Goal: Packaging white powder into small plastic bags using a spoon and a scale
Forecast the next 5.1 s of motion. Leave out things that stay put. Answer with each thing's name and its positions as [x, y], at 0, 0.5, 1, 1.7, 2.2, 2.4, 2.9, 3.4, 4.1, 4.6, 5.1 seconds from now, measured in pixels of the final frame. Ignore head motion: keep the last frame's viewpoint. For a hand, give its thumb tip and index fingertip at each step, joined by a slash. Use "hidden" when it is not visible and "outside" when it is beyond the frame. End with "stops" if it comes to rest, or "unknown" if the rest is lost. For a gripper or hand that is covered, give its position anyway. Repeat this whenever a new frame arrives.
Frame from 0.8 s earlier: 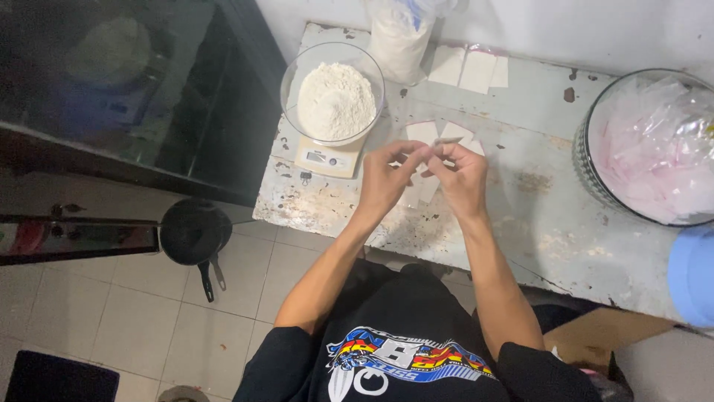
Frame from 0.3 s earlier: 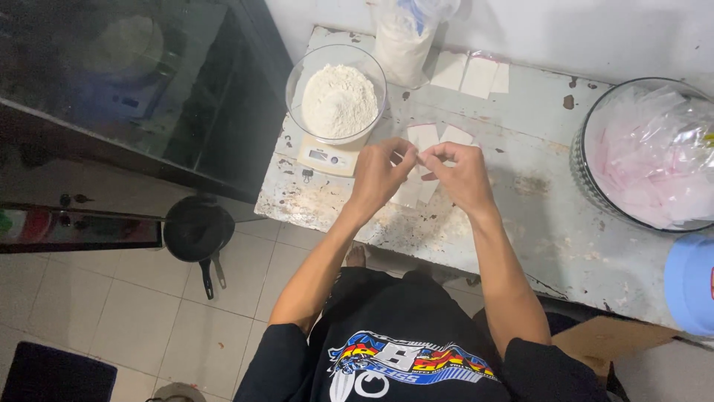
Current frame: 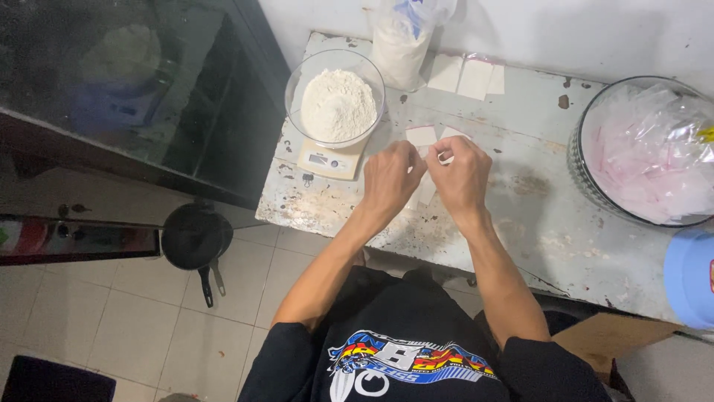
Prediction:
small clear zip bag: [425, 168] [404, 140] [390, 132] [392, 149] [381, 131] [377, 109] [312, 76] [294, 58] [312, 57] [310, 57] [321, 51]
left hand: [421, 159]/[412, 161] [419, 158]/[409, 119] [397, 133]/[372, 123] [392, 152]/[384, 158] [391, 139]/[380, 151] [383, 131]/[380, 143] [282, 59]/[323, 57] [244, 22]/[297, 25] [291, 29]/[319, 21] [265, 50]/[299, 14] [313, 72]/[312, 70]
right hand: [434, 149]/[437, 152] [418, 139]/[423, 130] [414, 130]/[416, 135] [407, 145]/[412, 144] [400, 140]/[392, 135] [390, 112]/[387, 108] [330, 79]/[322, 84] [336, 86]/[331, 82] [329, 80]/[327, 78] [330, 74]/[332, 70] [337, 73]/[339, 64]

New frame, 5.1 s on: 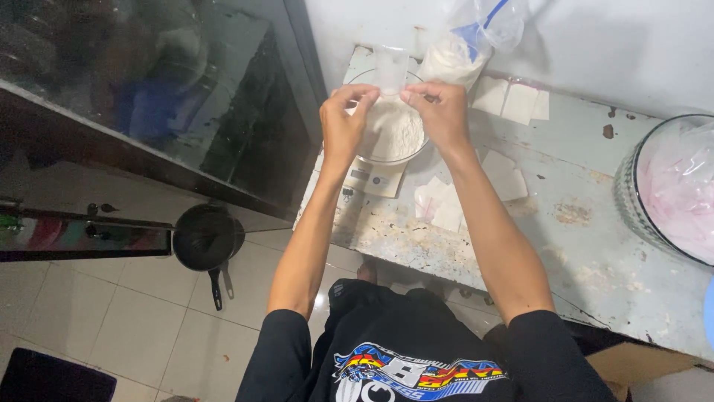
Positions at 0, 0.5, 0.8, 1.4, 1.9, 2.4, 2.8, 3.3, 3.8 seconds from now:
small clear zip bag: [390, 71] [389, 77] [388, 78] [386, 81] [387, 84] [389, 97] [424, 97] [581, 143] outside
left hand: [381, 93]/[380, 90] [380, 95]/[379, 94] [373, 95]/[378, 101] [369, 100]/[376, 105] [369, 96]/[374, 96] [377, 86]/[383, 93] [421, 109]/[412, 95] [572, 159]/[564, 153] [521, 170]/[520, 164]
right hand: [403, 95]/[405, 86] [402, 99]/[404, 89] [410, 104]/[428, 52] [410, 97]/[409, 75] [402, 101]/[401, 105] [407, 111]/[407, 115] [432, 115]/[434, 114] [584, 154]/[585, 155] outside/[707, 204]

